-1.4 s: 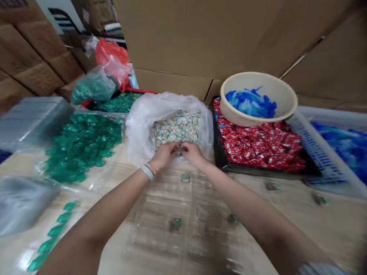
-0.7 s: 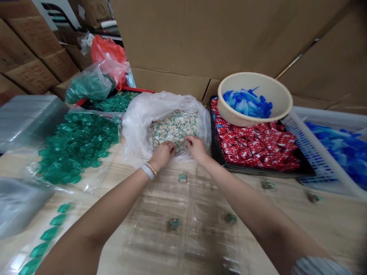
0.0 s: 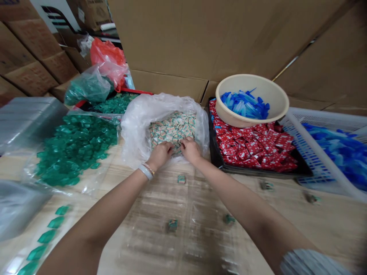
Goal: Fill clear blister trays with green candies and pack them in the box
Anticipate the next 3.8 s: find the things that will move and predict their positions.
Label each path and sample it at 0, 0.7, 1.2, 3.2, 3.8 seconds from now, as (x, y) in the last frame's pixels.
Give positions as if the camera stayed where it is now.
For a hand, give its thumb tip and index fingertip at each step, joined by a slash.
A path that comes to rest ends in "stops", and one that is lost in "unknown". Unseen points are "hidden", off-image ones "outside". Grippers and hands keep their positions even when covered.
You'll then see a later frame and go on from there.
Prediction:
small green and white packet: hidden (178, 146) (176, 146) outside outside
right hand: (182, 145)/(179, 143) (181, 147)/(181, 147) (178, 148)/(179, 147) outside/(365, 238) outside/(366, 250)

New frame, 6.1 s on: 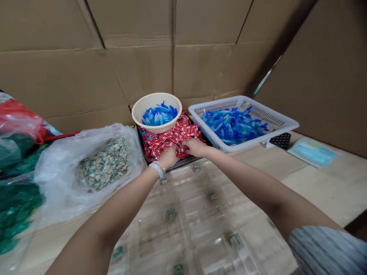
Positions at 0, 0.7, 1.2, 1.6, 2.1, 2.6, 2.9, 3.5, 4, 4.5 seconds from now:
red patterned packet: hidden (236, 169) (241, 181) (246, 193) (246, 193) (238, 197) (234, 197) stops
red patterned packet: hidden (165, 152) (195, 187) (184, 183) (183, 175) stops
red patterned packet: hidden hidden (191, 195) (179, 194) (199, 204) (197, 206) (194, 206) stops
right hand: (188, 151)/(182, 148) (229, 168)/(231, 166) unknown

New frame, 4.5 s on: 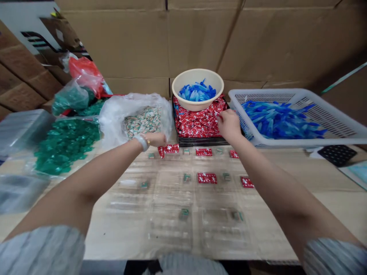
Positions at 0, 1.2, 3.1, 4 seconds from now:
red patterned packet: (161, 153) (169, 176) stops
left hand: (167, 149)/(163, 151) (165, 233)/(173, 217) unknown
right hand: (217, 121)/(216, 122) (230, 220)/(230, 210) (260, 195)/(260, 184) (144, 176)/(143, 174)

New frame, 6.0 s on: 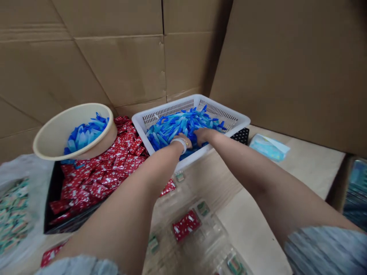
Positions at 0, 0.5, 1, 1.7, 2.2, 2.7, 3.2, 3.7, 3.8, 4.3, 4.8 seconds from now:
blue pen: hidden hidden hidden (214, 122) (207, 252) (209, 249) stops
blue pen: hidden hidden hidden (226, 126) (222, 263) outside outside stops
blue pen: hidden hidden hidden (216, 135) (225, 197) (235, 265) outside outside outside outside outside
blue pen: hidden hidden (145, 125) (189, 174) (193, 181) (181, 192) (178, 204) stops
blue pen: hidden hidden hidden hidden hidden hidden outside (117, 249) (131, 234) (128, 244) outside
right hand: (199, 146)/(193, 137) (196, 139)/(192, 131) unknown

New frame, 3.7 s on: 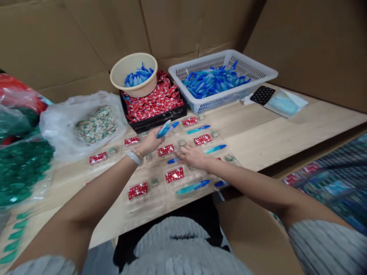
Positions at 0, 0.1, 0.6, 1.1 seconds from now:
blue pen: (193, 187) (193, 187) (183, 187) (178, 191)
blue pen: (169, 128) (174, 127) (171, 133) (156, 141)
left hand: (166, 139)/(167, 136) (170, 134)/(172, 132) (163, 138)/(165, 139) (119, 173)/(124, 175)
right hand: (178, 162)/(176, 154) (180, 160)/(176, 153) (198, 208)/(185, 189) (148, 151)/(146, 151)

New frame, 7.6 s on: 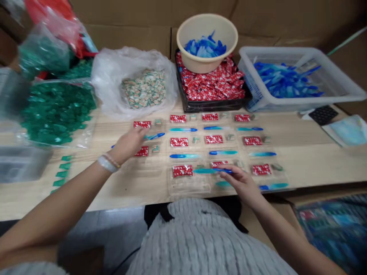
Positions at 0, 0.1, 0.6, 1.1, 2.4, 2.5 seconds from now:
blue pen: hidden (141, 148) (145, 169) (145, 168) (138, 173) (138, 173)
blue pen: (213, 171) (210, 187) (190, 193) (188, 194) hidden hidden
clear blister tray with green candies: (61, 173) (61, 173) (61, 173) (61, 173) (69, 185) (69, 184)
right hand: (221, 175)/(218, 171) (219, 187)/(216, 183) (202, 193)/(198, 187) (159, 146)/(154, 140) (90, 176)/(78, 173) (91, 177)/(79, 172)

